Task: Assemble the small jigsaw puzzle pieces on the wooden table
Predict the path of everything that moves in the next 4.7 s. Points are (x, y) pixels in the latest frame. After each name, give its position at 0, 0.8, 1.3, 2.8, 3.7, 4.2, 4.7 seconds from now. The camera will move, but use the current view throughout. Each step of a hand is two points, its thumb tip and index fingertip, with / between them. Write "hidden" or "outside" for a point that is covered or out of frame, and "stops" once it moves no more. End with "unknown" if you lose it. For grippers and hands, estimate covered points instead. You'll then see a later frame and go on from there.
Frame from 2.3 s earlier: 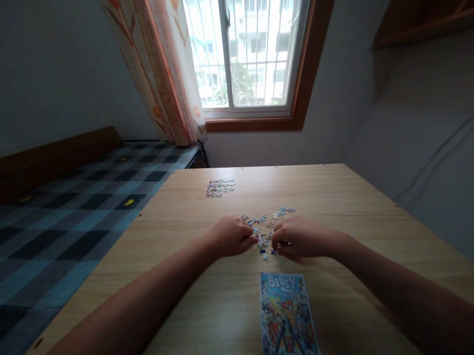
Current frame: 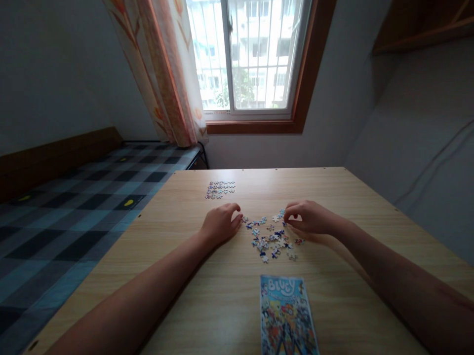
dark blue puzzle piece: hidden hidden (274, 246) (266, 208) (250, 204) (229, 200) (227, 201)
right hand: (293, 222)/(286, 226) (279, 221)/(271, 221) (280, 248)/(275, 249) (268, 208)/(264, 209) (254, 206)/(251, 209) (236, 201)/(228, 202) (237, 201)/(227, 200)

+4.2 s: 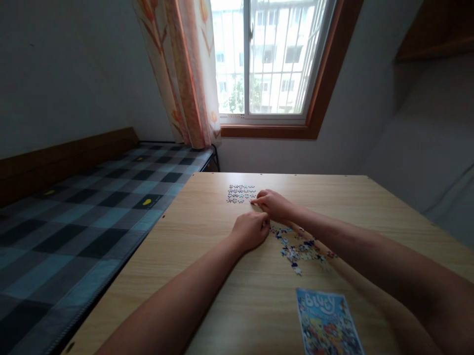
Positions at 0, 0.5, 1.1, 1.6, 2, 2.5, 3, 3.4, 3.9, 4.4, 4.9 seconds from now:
right hand: (258, 204)/(250, 205) (259, 205)/(248, 203) (258, 205)/(247, 203) (259, 205)/(246, 203) (260, 203)/(248, 201) (260, 203)/(248, 199) (289, 198)/(282, 191) (330, 206)/(323, 201) (320, 215)/(310, 210) (325, 214)/(311, 213) (321, 220)/(314, 222)

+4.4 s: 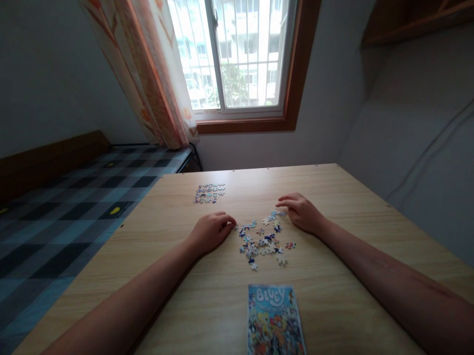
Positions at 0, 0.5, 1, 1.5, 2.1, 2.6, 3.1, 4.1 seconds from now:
left hand: (232, 225)/(234, 227) (236, 228)/(237, 224) (252, 256)/(257, 249) (249, 250)/(256, 246) (240, 236)/(244, 237) (233, 226)/(237, 227) (234, 228)/(237, 229) (236, 229)/(236, 228)
right hand: (289, 209)/(276, 209) (281, 216)/(275, 218) (276, 237)/(271, 240) (276, 231)/(273, 232) (277, 229)/(276, 231) (285, 205)/(283, 203) (290, 210)/(284, 210) (272, 239)/(268, 238)

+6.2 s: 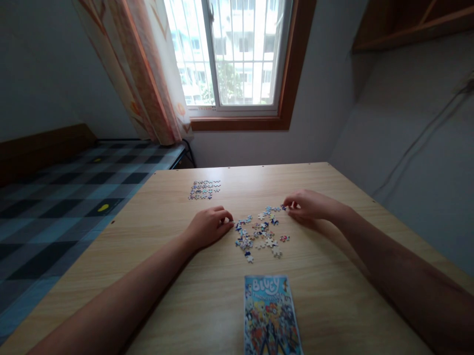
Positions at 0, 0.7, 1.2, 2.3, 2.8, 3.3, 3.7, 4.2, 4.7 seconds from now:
multicolored puzzle piece: (283, 207) (287, 207) (275, 197) (259, 198) (238, 201) (219, 199) (215, 196) stops
left hand: (231, 224)/(231, 223) (232, 223)/(232, 223) (231, 223)/(234, 224) (241, 209)/(248, 204) (240, 207)/(239, 211) (216, 213)/(218, 203) (211, 209)/(214, 200) (212, 206)/(215, 201) (226, 208)/(225, 204)
right hand: (291, 211)/(286, 210) (291, 207)/(289, 209) (279, 202)/(273, 199) (270, 196)/(264, 193) (276, 191)/(268, 191) (273, 201)/(268, 197) (273, 204)/(268, 198) (274, 200)/(268, 195) (266, 220)/(264, 220)

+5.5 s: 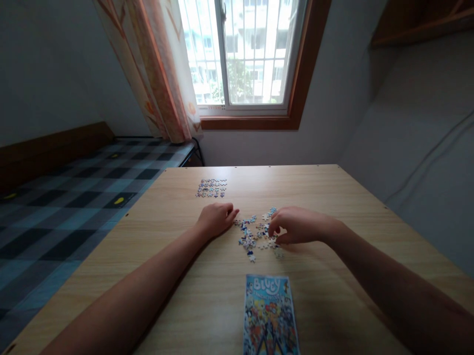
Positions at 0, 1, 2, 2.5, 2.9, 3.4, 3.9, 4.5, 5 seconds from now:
pinkish puzzle piece: hidden hidden hidden (278, 231) (274, 230) (256, 217) (253, 216) (176, 188) (196, 199)
left hand: (237, 211)/(229, 217) (236, 211)/(228, 217) (236, 211)/(228, 218) (237, 212)/(230, 218) (237, 212)/(230, 218) (251, 224)/(252, 210) (249, 221)/(250, 212) (180, 190)/(176, 189) (195, 202)/(194, 198)
right hand: (279, 239)/(271, 240) (289, 232)/(278, 234) (287, 233)/(286, 235) (285, 231)/(278, 236) (279, 230)/(274, 234) (258, 217)/(254, 208) (258, 214)/(253, 204) (281, 229)/(273, 235) (283, 227)/(277, 232)

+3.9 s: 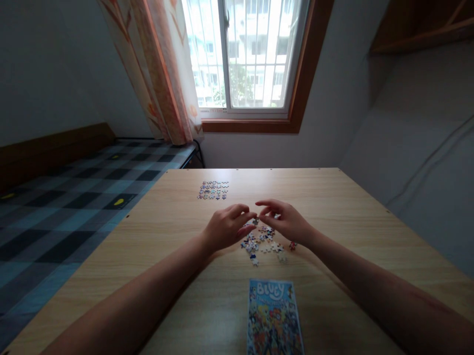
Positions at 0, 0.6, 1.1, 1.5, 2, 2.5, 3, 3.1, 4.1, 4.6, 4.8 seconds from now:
pinkish puzzle piece: (256, 218) (178, 189) (197, 200) stops
small printed puzzle piece: hidden hidden hidden hidden hidden (270, 239) (272, 237) (273, 237) (272, 225) (259, 222) (252, 215)
left hand: (252, 223)/(253, 214) (182, 191)/(178, 190) (197, 203)/(196, 200) (196, 205)/(198, 200) (197, 204)/(198, 203) (191, 195)/(191, 195) (191, 193)/(190, 195) (191, 193)/(190, 195) (214, 196)/(215, 196) (261, 229)/(257, 223) (250, 219)/(248, 213)
right hand: (261, 216)/(256, 206) (284, 231)/(276, 238) (287, 229)/(280, 235) (287, 229)/(280, 235) (283, 234)/(275, 241) (277, 239)/(269, 245) (281, 239)/(269, 242) (281, 239)/(269, 241) (271, 229)/(276, 227) (258, 225)/(262, 224) (262, 215)/(262, 213)

